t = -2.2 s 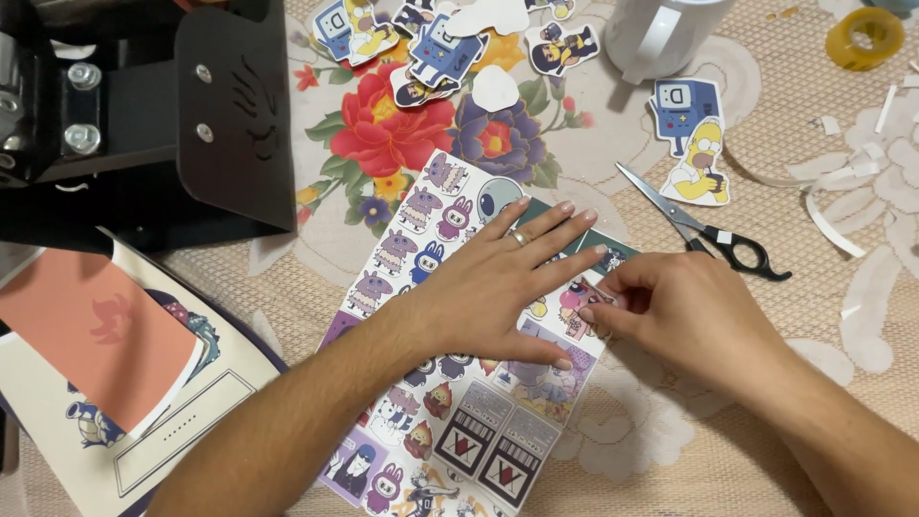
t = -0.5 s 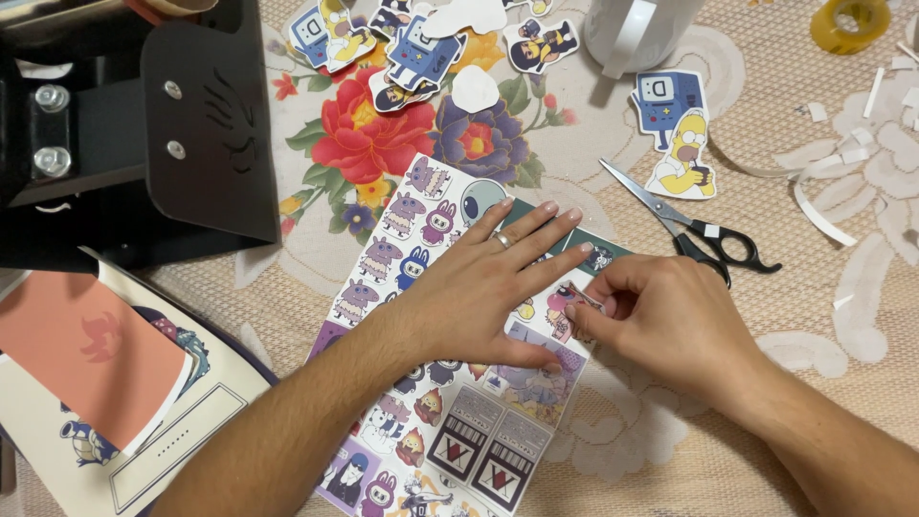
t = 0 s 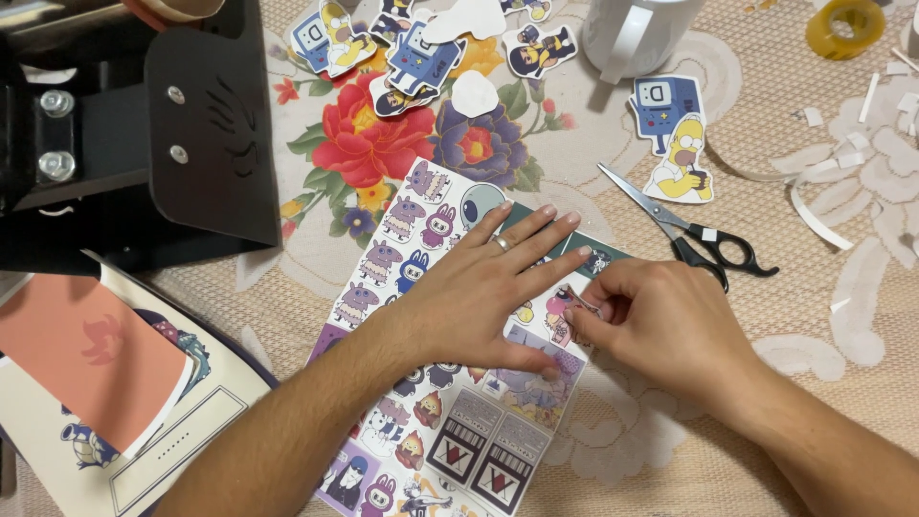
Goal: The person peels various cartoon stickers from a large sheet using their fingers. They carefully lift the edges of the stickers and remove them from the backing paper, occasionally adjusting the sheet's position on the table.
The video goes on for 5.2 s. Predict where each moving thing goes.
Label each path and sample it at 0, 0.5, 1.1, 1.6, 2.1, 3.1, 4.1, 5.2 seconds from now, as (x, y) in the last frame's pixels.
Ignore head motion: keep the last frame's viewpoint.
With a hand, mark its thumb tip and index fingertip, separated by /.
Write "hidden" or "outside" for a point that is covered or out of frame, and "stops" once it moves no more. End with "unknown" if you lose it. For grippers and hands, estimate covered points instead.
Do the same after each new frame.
large cartoon sticker sheet: (448, 368) (450, 366) (454, 369) (437, 384) (459, 342) (473, 307) (478, 305) (478, 299)
left hand: (557, 378)/(587, 253) (569, 344)/(581, 224) (567, 348)/(582, 226) (374, 301)/(342, 278) (421, 215)/(415, 221) (576, 406)/(583, 353) (574, 439)/(590, 362) (571, 438)/(599, 361)
right hand: (567, 312)/(611, 327) (568, 312)/(604, 318) (577, 304)/(601, 268) (602, 290)/(615, 244) (645, 361)/(642, 315) (604, 322)/(627, 324) (602, 325)/(653, 325) (600, 324)/(616, 290)

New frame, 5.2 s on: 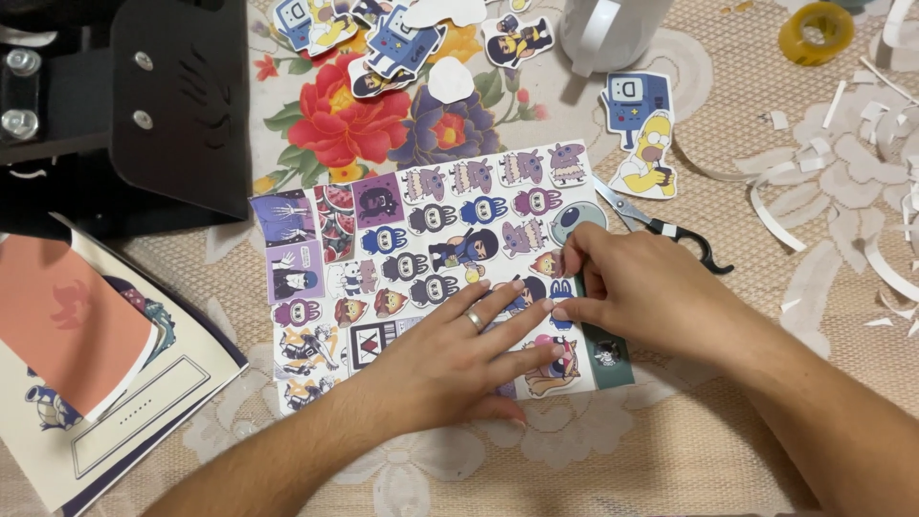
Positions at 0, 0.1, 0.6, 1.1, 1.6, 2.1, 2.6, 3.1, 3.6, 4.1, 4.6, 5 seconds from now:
left hand: (524, 421)/(554, 347) (522, 422)/(551, 347) (524, 421)/(554, 350) (526, 433)/(550, 348) (525, 429)/(551, 346) (497, 395)/(514, 310) (439, 360)/(449, 288) (418, 350)/(429, 266) (493, 355)/(517, 263) (521, 348)/(564, 257) (553, 269)/(544, 269) (555, 265)/(541, 272)
right hand: (558, 312)/(576, 279) (571, 291)/(593, 279) (566, 310)/(607, 294) (570, 314)/(564, 290) (566, 339)/(562, 313) (607, 333)/(583, 307) (534, 353)/(525, 330) (608, 313)/(588, 300) (588, 302)/(563, 267) (592, 310)/(579, 277) (575, 303)/(578, 277) (584, 292)/(583, 284)

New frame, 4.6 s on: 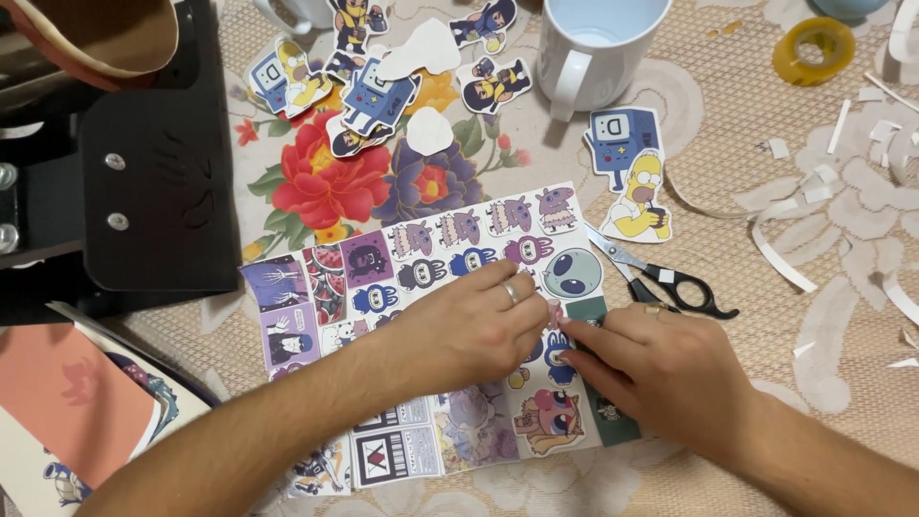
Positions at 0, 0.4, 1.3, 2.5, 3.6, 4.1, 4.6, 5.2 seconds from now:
left hand: (542, 322)/(533, 320) (542, 322)/(529, 326) (518, 382)/(548, 269) (516, 351)/(541, 267) (517, 353)/(534, 250) (515, 344)/(509, 309) (510, 374)/(545, 314) (529, 390)/(553, 317)
right hand: (567, 356)/(569, 328) (576, 344)/(575, 335) (549, 321)/(558, 303) (545, 311)/(571, 318) (550, 312)/(564, 296) (549, 346)/(538, 317) (593, 340)/(591, 342) (583, 339)/(574, 323)

